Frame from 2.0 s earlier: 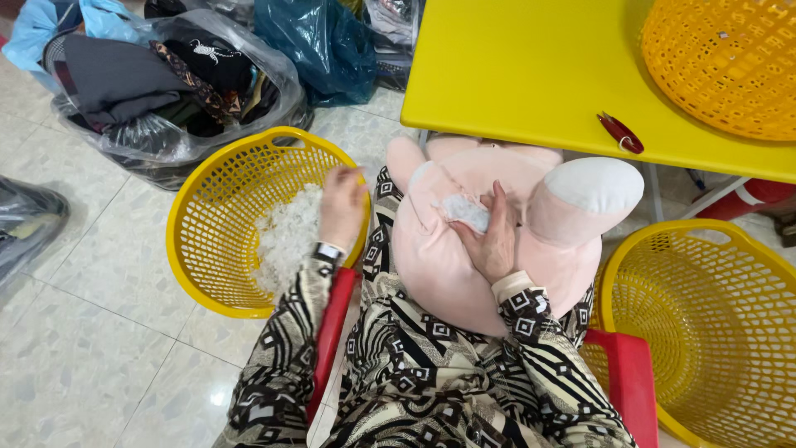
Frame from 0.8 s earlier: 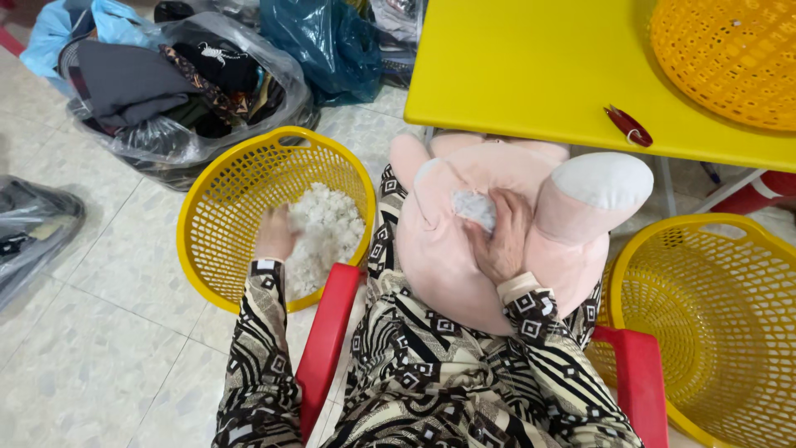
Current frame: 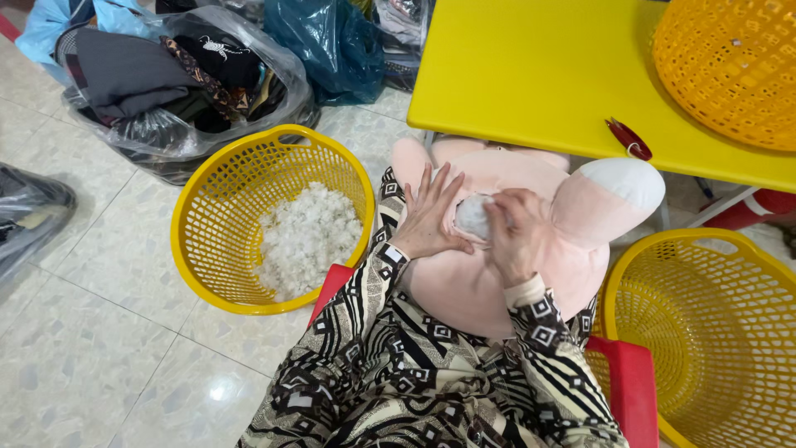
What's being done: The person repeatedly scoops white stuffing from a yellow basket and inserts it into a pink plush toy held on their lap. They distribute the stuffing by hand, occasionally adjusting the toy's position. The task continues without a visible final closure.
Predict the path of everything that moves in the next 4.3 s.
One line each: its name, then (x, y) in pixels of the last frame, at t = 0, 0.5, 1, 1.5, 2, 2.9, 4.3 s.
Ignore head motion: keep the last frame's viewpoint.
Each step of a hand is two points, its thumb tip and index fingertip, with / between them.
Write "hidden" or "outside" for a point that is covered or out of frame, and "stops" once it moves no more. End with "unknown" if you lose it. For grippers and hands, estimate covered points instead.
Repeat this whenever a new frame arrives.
tuft of white stuffing: hidden hidden (486, 231) (327, 222) hidden hidden hidden
left hand: (472, 256)/(460, 174) (480, 265)/(474, 181) (493, 241)/(500, 226) (496, 258)/(489, 204) (486, 252)/(467, 189) (488, 237)/(482, 208) (484, 238)/(488, 211)
right hand: (488, 206)/(492, 199) (492, 228)/(493, 217) (496, 233)/(490, 219) (343, 229)/(328, 202) (470, 227)/(480, 203) (396, 257)/(389, 249) (364, 247)/(354, 237)

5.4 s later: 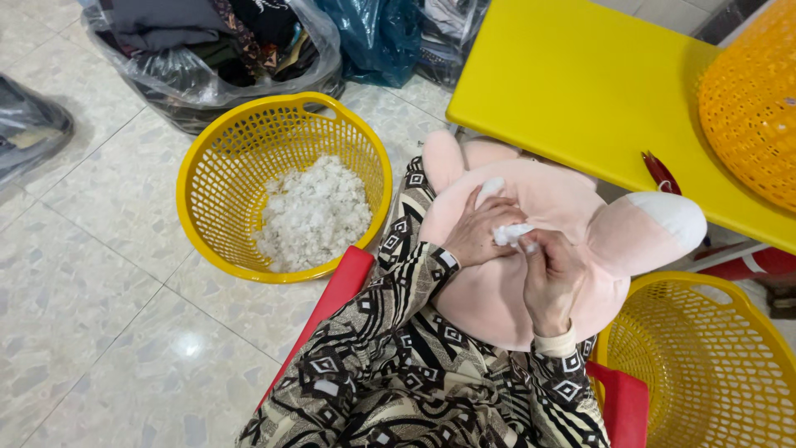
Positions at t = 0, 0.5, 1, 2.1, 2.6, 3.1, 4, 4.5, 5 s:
tuft of white stuffing: (511, 233) hidden hidden hidden (513, 248) (535, 231) (516, 230) (506, 230) (512, 234)
left hand: (516, 252)/(521, 220) (519, 259)/(519, 218) (514, 260)/(518, 209) (525, 267)/(527, 207) (519, 265)/(533, 233) (529, 255)/(533, 210) (507, 242)/(512, 209) (499, 216)/(500, 214) (371, 172)/(362, 163)
right hand: (526, 241)/(526, 235) (357, 240)/(338, 208) (501, 251)/(511, 224) (468, 237)/(464, 224) (528, 242)/(527, 240) (522, 239)/(522, 233) (517, 237)/(552, 186) (496, 238)/(512, 219) (501, 241)/(528, 210)

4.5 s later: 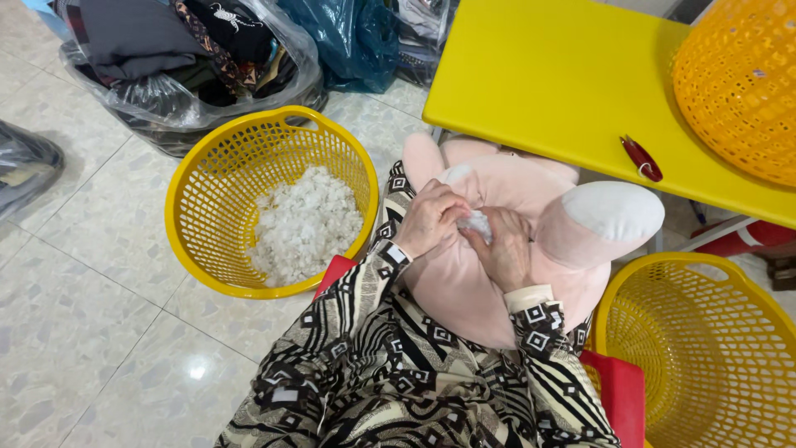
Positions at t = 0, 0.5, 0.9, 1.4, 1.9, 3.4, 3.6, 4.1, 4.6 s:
tuft of white stuffing: (473, 223) (478, 226) (482, 229) (488, 233) (430, 197) (367, 169) (375, 172) (396, 181) (423, 191)
left hand: (464, 210)/(465, 209) (343, 180)/(333, 172) (475, 229)/(482, 199) (477, 234)/(484, 230) (427, 194)/(430, 194) (350, 174)/(354, 170) (320, 219)/(307, 188) (493, 246)/(503, 227) (396, 199)/(407, 196)
right hand: (466, 232)/(479, 213) (471, 235)/(494, 202) (477, 237)/(536, 191) (482, 229)/(484, 217) (488, 229)/(488, 217) (499, 236)/(502, 218) (496, 234)/(503, 218) (488, 240)/(496, 214) (493, 234)/(498, 219)

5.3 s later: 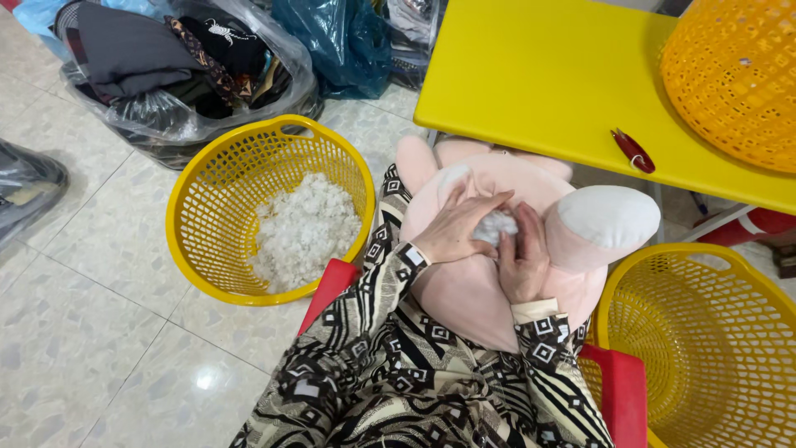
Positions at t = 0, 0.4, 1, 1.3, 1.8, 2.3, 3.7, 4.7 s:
tuft of white stuffing: (471, 220) (498, 235) (492, 231) (489, 229) (484, 226) hidden hidden (477, 225)
left hand: (497, 257)/(511, 192) (491, 237)/(492, 231) (493, 256)/(492, 208) (492, 253)/(483, 184) (491, 236)/(490, 225) (498, 250)/(478, 183) (496, 244)/(487, 199) (489, 231)/(482, 217)
right hand: (504, 235)/(519, 209) (516, 228)/(516, 226) (409, 214)/(406, 189) (489, 233)/(496, 209) (495, 224)/(491, 218) (352, 229)/(341, 197) (332, 233)/(314, 191) (480, 223)/(481, 219)

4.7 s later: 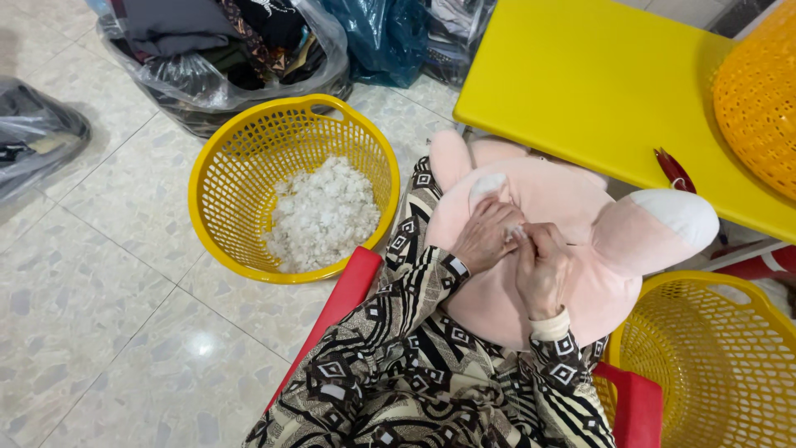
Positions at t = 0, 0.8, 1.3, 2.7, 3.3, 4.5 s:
pink plush toy: (537, 246) (542, 244) (540, 248) (541, 253) (545, 245) (551, 256)
tuft of white stuffing: (517, 233) hidden hidden hidden hidden (412, 158)
left hand: (524, 240)/(519, 224) (521, 253)/(498, 181) (515, 245)/(524, 225) (517, 249)/(520, 196) (525, 252)/(520, 200) (406, 163)/(408, 160)
right hand: (521, 232)/(522, 228) (423, 218)/(416, 192) (517, 235)/(515, 223) (515, 230)/(514, 223) (358, 217)/(348, 182) (518, 240)/(551, 204)

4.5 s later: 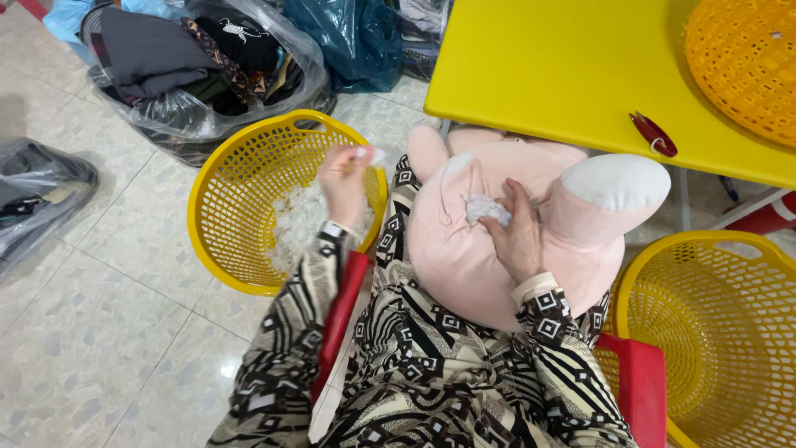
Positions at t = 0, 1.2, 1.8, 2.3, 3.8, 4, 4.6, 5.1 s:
tuft of white stuffing: (372, 156) (482, 211) (340, 168) hidden hidden hidden (495, 218) hidden
left hand: (368, 162)/(368, 158) (469, 210)/(473, 204) (332, 168)/(330, 166) (457, 208)/(457, 193) (501, 243)/(503, 179) (504, 244)/(509, 195) (495, 228)/(495, 217) (499, 235)/(497, 201)
right hand: (484, 220)/(510, 182) (476, 218)/(502, 177) (480, 220)/(509, 185) (473, 229)/(515, 182) (507, 222)/(522, 194) (504, 220)/(506, 204) (520, 209)/(523, 207) (322, 222)/(301, 189)

